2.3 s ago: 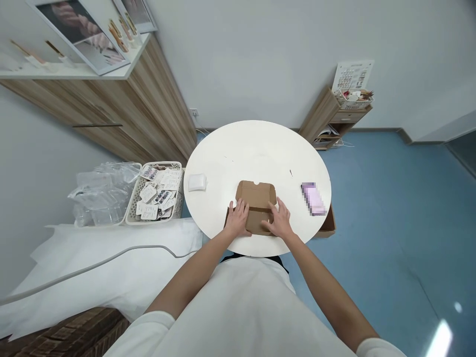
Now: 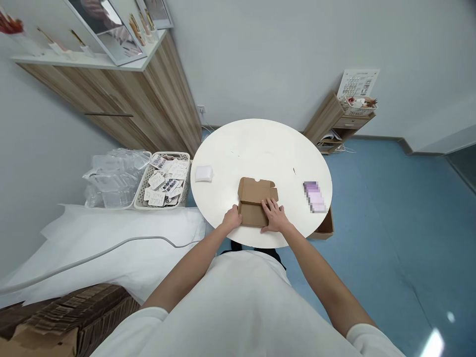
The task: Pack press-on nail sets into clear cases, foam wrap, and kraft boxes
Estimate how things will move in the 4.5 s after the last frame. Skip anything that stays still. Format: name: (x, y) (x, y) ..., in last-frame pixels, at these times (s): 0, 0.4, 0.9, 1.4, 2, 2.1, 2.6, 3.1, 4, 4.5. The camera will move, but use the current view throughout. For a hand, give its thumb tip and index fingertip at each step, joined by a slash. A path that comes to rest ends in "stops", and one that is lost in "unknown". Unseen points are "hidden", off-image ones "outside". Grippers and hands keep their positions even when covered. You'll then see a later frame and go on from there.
brown kraft box: (256, 204) (257, 203) (258, 204) (259, 205) (260, 203) (261, 203) (265, 203) (270, 190) stops
left hand: (239, 215)/(238, 211) (246, 217)/(239, 204) (249, 230)/(247, 199) (251, 230)/(248, 200) (255, 224)/(246, 202) (251, 219)/(243, 204) (249, 219)/(248, 211) (256, 207)/(254, 201) (210, 186)/(200, 187) (197, 178)/(196, 177)
right hand: (261, 232)/(261, 201) (262, 232)/(262, 201) (270, 220)/(277, 200) (277, 218)/(273, 211) (277, 216)/(275, 213) (277, 216)/(275, 214) (280, 214)/(278, 209) (287, 203)/(285, 199) (240, 185)/(238, 179) (210, 176)/(213, 173)

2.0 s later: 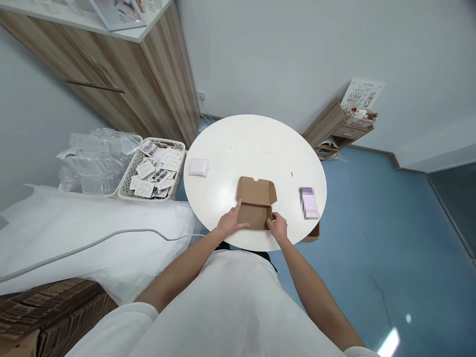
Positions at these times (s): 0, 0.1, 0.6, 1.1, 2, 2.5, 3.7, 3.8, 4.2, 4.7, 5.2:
brown kraft box: (255, 205) (256, 205) (260, 205) (267, 193) stops
white foam-wrapped case: (198, 168) (198, 168) (198, 168) (198, 168) (198, 168) (200, 168) (264, 200) stops
left hand: (248, 226)/(241, 202) (244, 221)/(238, 205) (242, 221)/(241, 212) (251, 208)/(249, 202) (205, 182)/(194, 181) (192, 172)/(190, 170) (258, 204)/(257, 201) (257, 206)/(257, 204) (263, 212)/(264, 208) (262, 209)/(260, 203) (246, 173)/(246, 178)
right hand: (271, 220)/(269, 217) (271, 220)/(269, 217) (274, 218)/(272, 213) (282, 208)/(280, 204) (238, 186)/(236, 178) (205, 171)/(209, 168) (274, 205)/(274, 201) (273, 206)/(272, 202) (273, 209)/(269, 205) (278, 207)/(275, 206) (289, 177)/(279, 184)

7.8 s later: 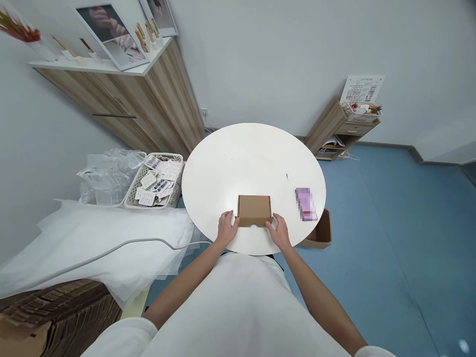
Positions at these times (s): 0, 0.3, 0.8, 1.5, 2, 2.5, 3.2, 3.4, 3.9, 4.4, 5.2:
brown kraft box: (254, 210) (253, 212) (253, 208) (252, 200) (251, 200) (250, 202) (254, 216) (254, 215) (254, 214) (298, 213) (360, 226)
left hand: (238, 218)/(235, 211) (238, 225)/(239, 212) (238, 214)/(238, 216) (237, 201)/(237, 200) (237, 201)/(237, 192) (236, 201)/(236, 197) (243, 223)/(239, 212) (243, 222)/(237, 211) (244, 221)/(239, 209) (289, 223)/(289, 205) (356, 230)/(352, 220)
right hand: (268, 222)/(272, 213) (265, 233)/(270, 216) (269, 213)/(269, 219) (269, 195)/(272, 204) (268, 196)/(266, 192) (268, 202)/(267, 197) (266, 224)/(271, 215) (269, 221)/(272, 216) (268, 221)/(269, 216) (316, 232)/(320, 217) (370, 241)/(381, 238)

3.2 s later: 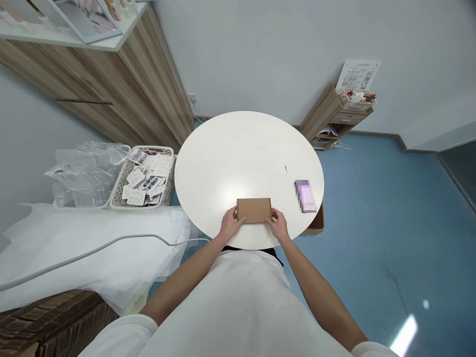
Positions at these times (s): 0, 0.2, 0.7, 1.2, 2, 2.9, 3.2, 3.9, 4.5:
brown kraft box: (254, 210) (254, 210) (255, 208) (305, 206) (362, 214) hidden hidden hidden hidden
left hand: (244, 219)/(238, 208) (244, 218)/(237, 206) (245, 216)/(239, 204) (291, 217)/(291, 199) (353, 219)/(348, 210) (254, 222)/(252, 215) (215, 230)/(214, 223) (171, 226)/(168, 221) (148, 190)/(145, 186)
right hand: (267, 219)/(271, 209) (271, 215)/(273, 210) (269, 215)/(270, 210) (318, 224)/(321, 209) (365, 229)/(374, 225) (275, 226)/(271, 218) (233, 231)/(228, 224) (188, 217)/(185, 215) (158, 190)/(155, 186)

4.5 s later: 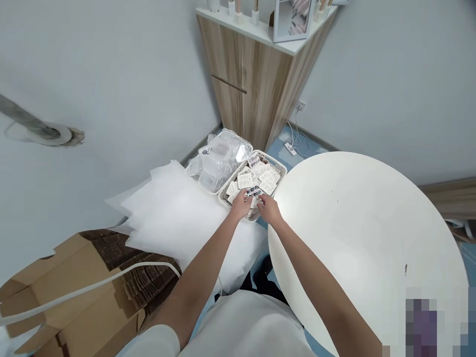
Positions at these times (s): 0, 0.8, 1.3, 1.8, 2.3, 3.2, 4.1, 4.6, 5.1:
card of dark press-on nails: (254, 191) (287, 226) (366, 324) (375, 324) (379, 334) (390, 336) (353, 295) (304, 241) (285, 221)
left hand: (252, 198)/(248, 190) (276, 219)/(275, 212) (369, 313)/(360, 306) (374, 319)/(364, 313) (383, 322)/(373, 315) (379, 348)/(387, 312) (345, 308)/(352, 279) (295, 248)/(302, 230) (278, 226)/(282, 210)
right hand: (260, 204)/(257, 197) (296, 237)/(297, 234) (384, 351)/(376, 331) (398, 355)/(389, 336) (405, 350)/(397, 335) (418, 345)/(404, 334) (362, 316)/(365, 288) (309, 256)/(313, 235) (289, 233)/(292, 215)

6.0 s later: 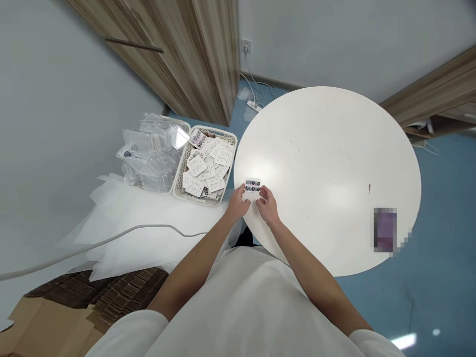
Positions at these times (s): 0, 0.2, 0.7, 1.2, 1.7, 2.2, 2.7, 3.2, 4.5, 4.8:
clear plastic case: hidden hidden hidden hidden hidden hidden (148, 170) (142, 169) (353, 260) (348, 252)
left hand: (247, 201)/(245, 183) (247, 196)/(244, 179) (246, 194)/(244, 178) (245, 214)/(246, 207) (212, 235)/(206, 225) (145, 187)/(134, 176) (147, 178)/(135, 161) (142, 180)/(130, 165) (348, 265)/(336, 252) (345, 258)/(335, 245)
right hand: (258, 201)/(263, 186) (257, 197)/(262, 181) (256, 197)/(262, 182) (267, 222)/(267, 207) (240, 228)/(234, 220) (162, 192)/(155, 172) (155, 186)/(158, 163) (157, 190)/(157, 168) (374, 272)/(362, 260) (361, 261)/(351, 251)

